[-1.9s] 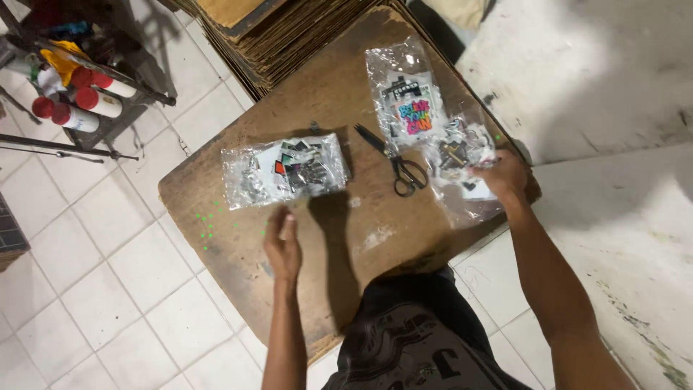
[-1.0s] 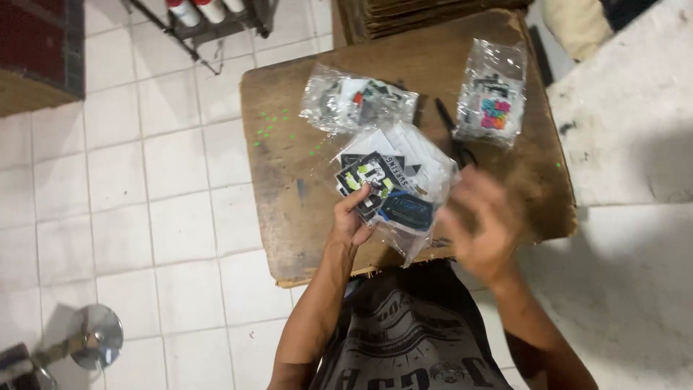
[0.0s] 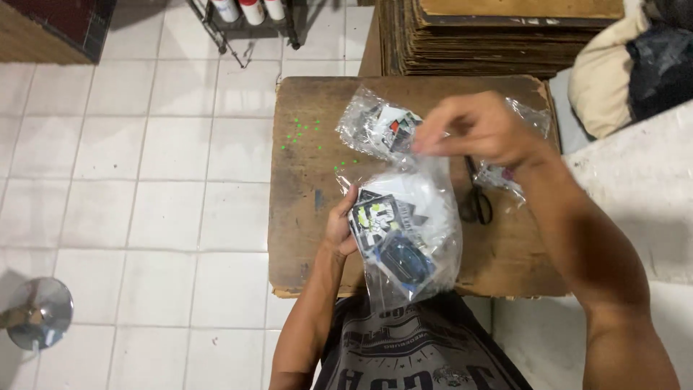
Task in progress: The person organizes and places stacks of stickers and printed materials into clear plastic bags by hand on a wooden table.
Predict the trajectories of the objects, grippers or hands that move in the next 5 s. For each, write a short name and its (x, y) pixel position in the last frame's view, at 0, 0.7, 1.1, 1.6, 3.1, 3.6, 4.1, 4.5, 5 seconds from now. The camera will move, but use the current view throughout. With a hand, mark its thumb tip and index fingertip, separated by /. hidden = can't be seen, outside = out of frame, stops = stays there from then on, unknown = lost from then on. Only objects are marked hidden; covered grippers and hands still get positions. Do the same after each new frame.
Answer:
clear plastic bag of black, white and blue stickers: (403, 230) (400, 224) (354, 223) (354, 233) (397, 221) (420, 162) (390, 175) (370, 226) (361, 233)
left hand: (353, 184)/(388, 191) (373, 217)/(393, 208) (306, 203)/(302, 200) (334, 295)/(337, 287) (287, 178)/(291, 172) (278, 157)/(279, 157) (280, 157)/(286, 155) (310, 280)/(313, 274) (303, 271)/(309, 264)
right hand: (430, 153)/(430, 149) (448, 111)/(459, 98) (456, 246)/(451, 240) (426, 265)/(426, 261) (554, 133)/(568, 129) (554, 94)/(571, 99) (502, 101)/(510, 99) (451, 281)/(448, 276) (430, 242)/(428, 235)

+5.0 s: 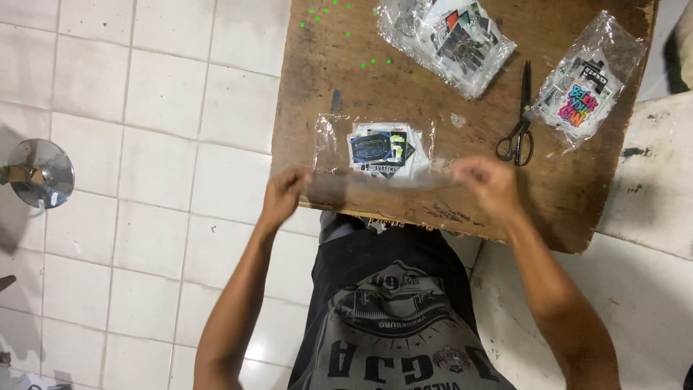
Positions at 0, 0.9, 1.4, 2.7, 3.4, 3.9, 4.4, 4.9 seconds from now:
clear plastic bag of black, white and blue stickers: (378, 152) (382, 140) (386, 132) (395, 133) (398, 125) (390, 130) (436, 75) (447, 28)
left hand: (306, 182)/(313, 175) (327, 112)/(325, 110) (334, 106)/(330, 99) (338, 142)/(333, 123) (401, 153)/(394, 120) (353, 140)/(324, 107) (380, 70)/(370, 56) outside
right hand: (455, 176)/(455, 167) (413, 142)/(429, 141) (420, 131)/(428, 119) (436, 143)/(444, 151) (402, 137)/(415, 107) (414, 139)/(428, 97) (467, 84)/(484, 58) (521, 37)/(555, 21)

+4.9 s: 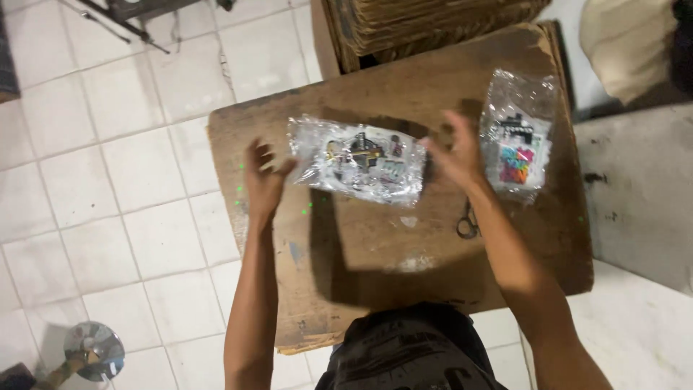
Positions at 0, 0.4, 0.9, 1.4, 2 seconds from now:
clear plastic bag with colorful lettering sticker: (518, 136) (515, 141) (433, 145) (356, 161) (356, 158)
left hand: (298, 161)/(260, 141) (293, 229)/(265, 219) (334, 231)/(315, 221) (360, 173)/(355, 177) (320, 224)/(314, 222)
right hand: (424, 145)/(449, 117) (507, 166)/(530, 160) (461, 184)/(463, 133) (381, 164)/(369, 138) (461, 167)/(480, 145)

